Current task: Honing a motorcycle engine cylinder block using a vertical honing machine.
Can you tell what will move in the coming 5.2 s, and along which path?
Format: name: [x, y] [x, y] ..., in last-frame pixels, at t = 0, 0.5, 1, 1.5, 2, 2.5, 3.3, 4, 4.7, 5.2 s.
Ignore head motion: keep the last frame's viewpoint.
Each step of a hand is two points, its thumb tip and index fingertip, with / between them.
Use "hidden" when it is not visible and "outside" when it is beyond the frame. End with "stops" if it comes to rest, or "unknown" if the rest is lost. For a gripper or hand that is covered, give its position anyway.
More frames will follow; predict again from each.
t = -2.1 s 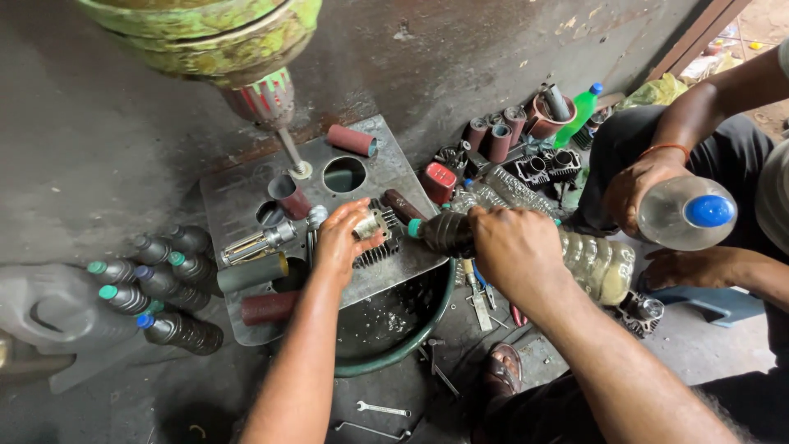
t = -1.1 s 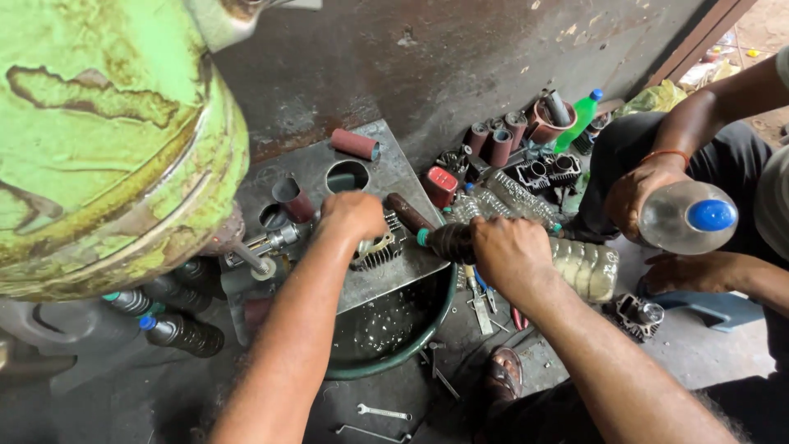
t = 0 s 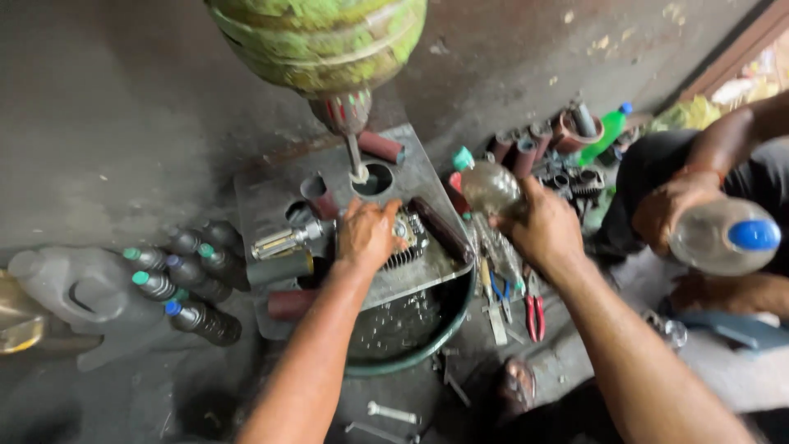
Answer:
clear oil bottle with teal cap: [496, 192] [434, 131] [433, 140] stops
small silver piston: [398, 231] [404, 226] [410, 221] [407, 228] [404, 235] [402, 242] [411, 237] [415, 244] [462, 268] [457, 258]
dark brown wooden stick: [441, 231] [441, 231] [441, 231] [433, 220] [426, 211] [473, 293] hidden hidden [479, 309] [470, 221]
red-topped honing tool with maroon abrasive sleeve: [298, 305] [298, 305] [298, 305] [298, 305] [298, 305] [298, 305] [298, 305] [298, 305] [298, 305] [342, 300]
left hand: [401, 234]/[394, 197] [404, 244]/[398, 196] [421, 218]/[397, 175] [414, 223]/[393, 176] [396, 238]/[380, 213] [409, 264]/[405, 253] [414, 260]/[405, 255] [413, 249]/[403, 234] [461, 280]/[459, 280] [370, 309]/[362, 291]
right hand: [489, 217]/[518, 182] [428, 166]/[451, 128] [422, 213]/[443, 187] [417, 225]/[417, 219] [431, 233]/[446, 214] [489, 296]/[504, 276] [424, 283]/[415, 283] [427, 297]/[422, 299] [477, 309]/[484, 309] [508, 233]/[518, 225]

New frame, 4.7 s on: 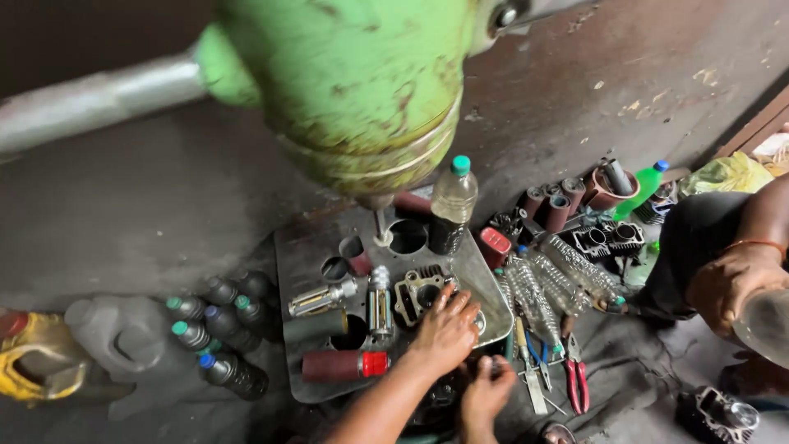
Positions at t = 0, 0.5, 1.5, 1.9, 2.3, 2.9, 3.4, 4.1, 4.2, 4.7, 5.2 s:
small silver piston: [473, 321] [461, 309] stops
dark brown wooden stick: [491, 369] [484, 278] [448, 263] stops
red-topped honing tool with maroon abrasive sleeve: [345, 365] [359, 355] [416, 327] [423, 332] [432, 364] [423, 346] [431, 314] [416, 283] [429, 277] [420, 276] [416, 277]
left hand: [473, 331]/[470, 330] [378, 357]/[371, 337] [429, 320]/[412, 293] [443, 339]/[437, 317] [458, 386]/[451, 351] [443, 366]/[446, 336] [445, 326]/[437, 279] [433, 295]/[422, 265] [439, 296]/[427, 261] [435, 302]/[420, 258] [436, 299]/[423, 275]
right hand: [490, 359]/[497, 359] [521, 281]/[532, 273] [430, 322]/[430, 312] [439, 317]/[447, 317] [423, 314]/[435, 318] [436, 316]/[420, 280] [440, 309]/[421, 282] [459, 264]/[464, 226] [456, 268]/[457, 233] [412, 281]/[420, 244] [428, 284]/[420, 268]

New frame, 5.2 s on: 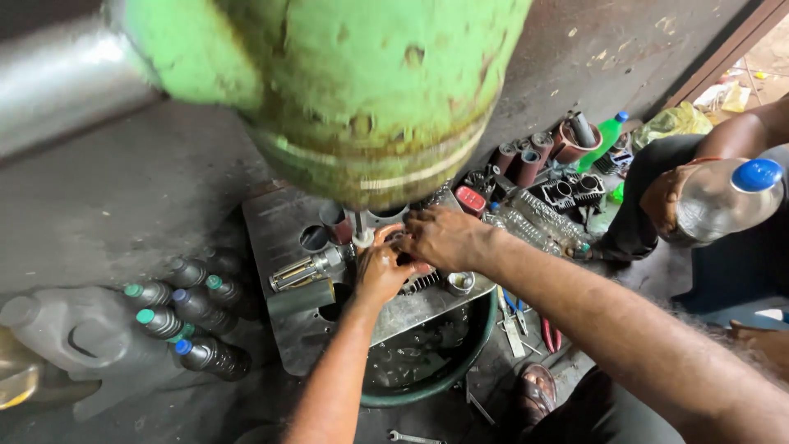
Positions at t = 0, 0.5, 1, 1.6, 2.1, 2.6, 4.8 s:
red-topped honing tool with maroon abrasive sleeve: [407, 250] hidden hidden hidden [397, 271] hidden [393, 240]
green honing drill with metal handles: [364, 68] [364, 68] [364, 68] [438, 20] [417, 30] [419, 60] [407, 83]
left hand: [427, 272]/[413, 248] [420, 254]/[411, 230] [392, 228]/[390, 221] [425, 171]/[355, 94] [435, 177]/[391, 132] [429, 184]/[412, 160] [299, 117]/[281, 94]
right hand: [420, 258]/[411, 241] [408, 257]/[397, 229] [446, 251]/[442, 238] [436, 254]/[430, 242] [495, 208]/[500, 189] [504, 124]/[531, 4] unknown

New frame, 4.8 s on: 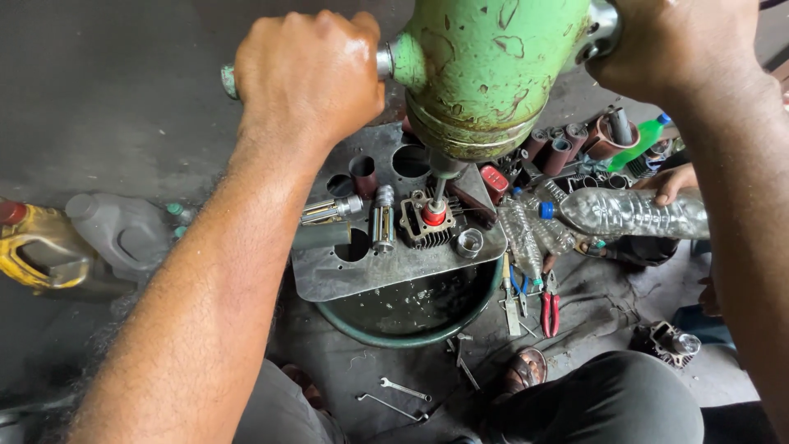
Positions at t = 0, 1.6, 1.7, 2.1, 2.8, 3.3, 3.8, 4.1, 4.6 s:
red-topped honing tool with maroon abrasive sleeve: [434, 215] [433, 221] [433, 215] [437, 209] [438, 221] [431, 224] [434, 230] [434, 234] [433, 256]
green honing drill with metal handles: [487, 55] [486, 54] [494, 47] [506, 42] [506, 55] [498, 60] [497, 80] [495, 83] [501, 57]
left hand: [363, 76]/[349, 50] [359, 81]/[345, 61] [360, 71]/[346, 52] [360, 35]/[356, 17] [357, 52]/[346, 36] [352, 79]/[343, 68] [362, 110]/[353, 104] [374, 141]/[362, 131] [353, 118]/[342, 109]

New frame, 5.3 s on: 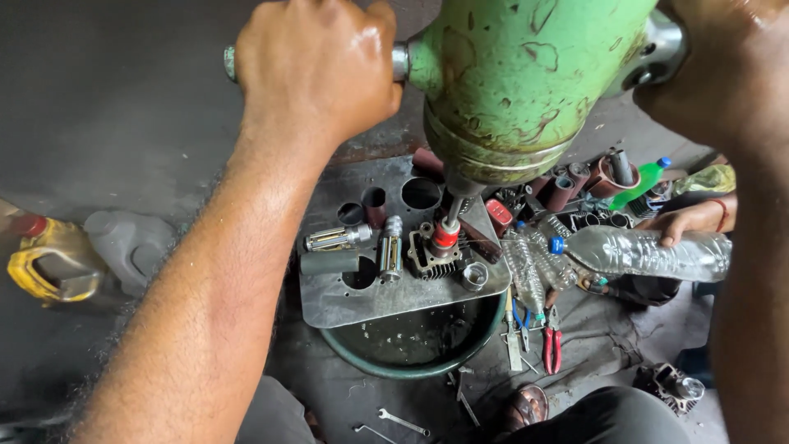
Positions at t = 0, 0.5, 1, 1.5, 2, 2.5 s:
green honing drill with metal handles: [524, 68] [511, 82] [506, 96] [515, 97] [521, 76] [529, 78]
left hand: [376, 70]/[366, 41] [373, 99]/[361, 74] [372, 119]/[363, 105] [384, 139]/[382, 140] [388, 113]/[372, 102] [384, 74]/[379, 56]
right hand: [644, 77]/[646, 23] [635, 94]/[646, 69] [614, 117]/[623, 91] [595, 108]/[603, 76] [626, 77]/[626, 34] [647, 85]/[639, 34]

